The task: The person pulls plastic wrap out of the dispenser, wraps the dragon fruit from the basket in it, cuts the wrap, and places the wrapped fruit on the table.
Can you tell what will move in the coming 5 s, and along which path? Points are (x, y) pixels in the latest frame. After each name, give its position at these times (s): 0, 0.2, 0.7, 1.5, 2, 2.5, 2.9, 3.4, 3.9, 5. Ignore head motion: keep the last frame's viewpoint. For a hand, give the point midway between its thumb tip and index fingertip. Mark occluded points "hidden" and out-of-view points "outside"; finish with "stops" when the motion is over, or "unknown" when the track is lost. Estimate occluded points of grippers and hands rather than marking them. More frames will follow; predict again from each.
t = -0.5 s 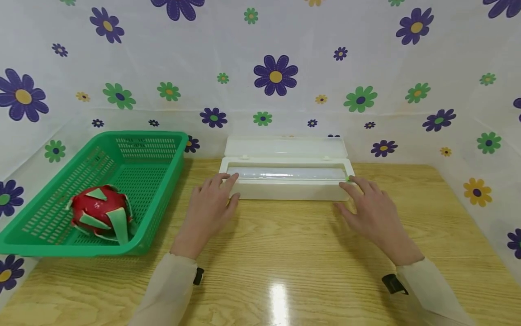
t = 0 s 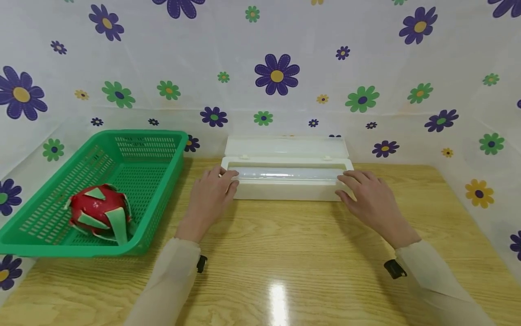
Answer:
clear plastic wrap sheet: (287, 177) (287, 177) (286, 176) (288, 172) (287, 171) (288, 168) stops
left hand: (231, 177) (232, 178) (233, 175) (233, 166) (233, 167) (233, 161) (233, 163) (231, 162) (230, 160) (228, 155)
right hand: (324, 185) (323, 185) (322, 181) (325, 175) (325, 167) (324, 168) (328, 168) (328, 167) (327, 163) (330, 158)

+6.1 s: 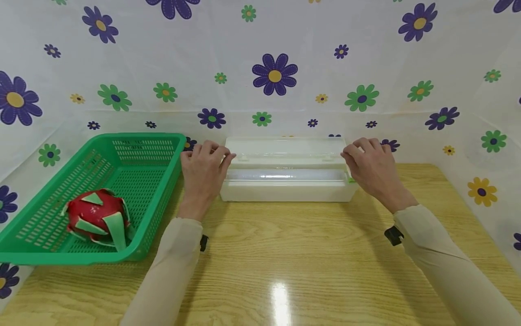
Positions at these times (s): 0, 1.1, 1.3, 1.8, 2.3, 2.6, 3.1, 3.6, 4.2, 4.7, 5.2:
left hand: (225, 155) (223, 151) (222, 150) (222, 149) (222, 146) (222, 146) (222, 146) (222, 145) stops
right hand: (332, 156) (335, 151) (335, 150) (336, 149) (337, 148) (337, 147) (337, 146) (338, 145) (338, 144) stops

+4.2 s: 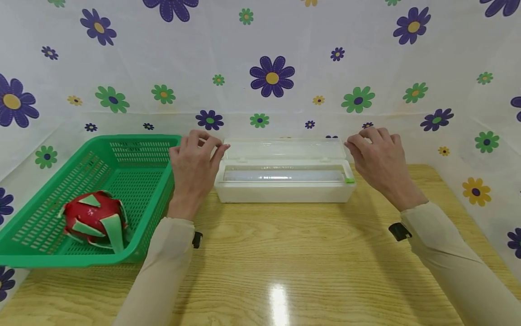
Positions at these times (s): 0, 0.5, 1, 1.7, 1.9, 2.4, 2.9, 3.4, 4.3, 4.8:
left hand: (219, 146) (219, 145) (219, 143) (219, 139) (218, 138) (218, 137) (217, 135) (216, 133) stops
right hand: (335, 145) (336, 144) (338, 143) (337, 140) (337, 139) (337, 137) (338, 134) (340, 133) (341, 130) (341, 128)

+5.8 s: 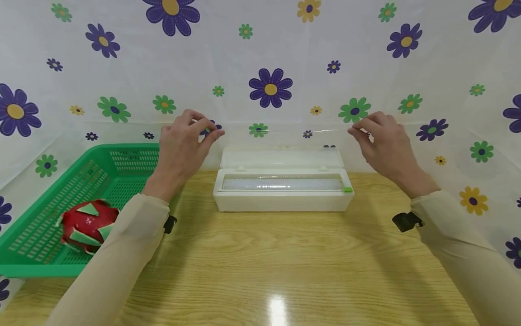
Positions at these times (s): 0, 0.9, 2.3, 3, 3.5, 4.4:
clear plastic wrap sheet: (285, 154) (285, 153) (285, 147) (284, 146) stops
left hand: (214, 135) (213, 130) (212, 120) (211, 118) (211, 115) (210, 111)
right hand: (338, 135) (339, 129) (338, 119) (339, 114) (340, 112) (343, 107)

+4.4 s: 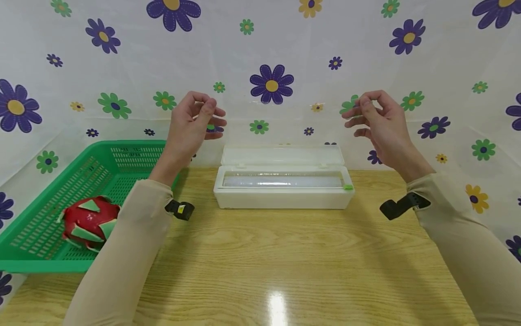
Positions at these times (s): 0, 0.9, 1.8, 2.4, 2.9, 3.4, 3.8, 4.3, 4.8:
clear plastic wrap sheet: (285, 139) (286, 137) (286, 135) (287, 133) (287, 131) (286, 130) (287, 129) (287, 127) (287, 124)
left hand: (211, 108) (210, 103) (210, 98) (210, 94) (209, 92) (207, 90) (207, 87) (206, 83) (206, 80)
right hand: (344, 104) (347, 100) (350, 97) (351, 94) (352, 91) (351, 87) (353, 85) (354, 82) (355, 80)

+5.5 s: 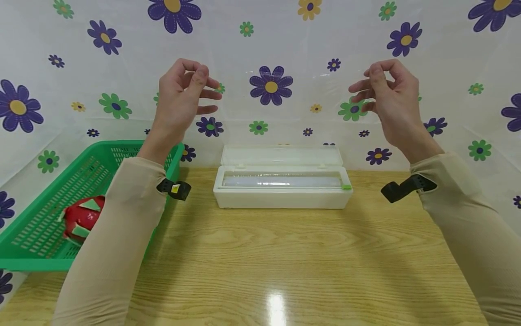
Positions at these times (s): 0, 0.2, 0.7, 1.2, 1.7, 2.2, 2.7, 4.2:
clear plastic wrap sheet: (286, 123) (286, 123) (286, 121) (286, 120) (286, 119) (286, 116) (285, 115) (284, 109)
left hand: (205, 78) (205, 77) (203, 75) (202, 73) (201, 70) (199, 63) (197, 61) (195, 48)
right hand: (354, 77) (355, 75) (356, 72) (356, 70) (357, 66) (358, 59) (360, 56) (363, 43)

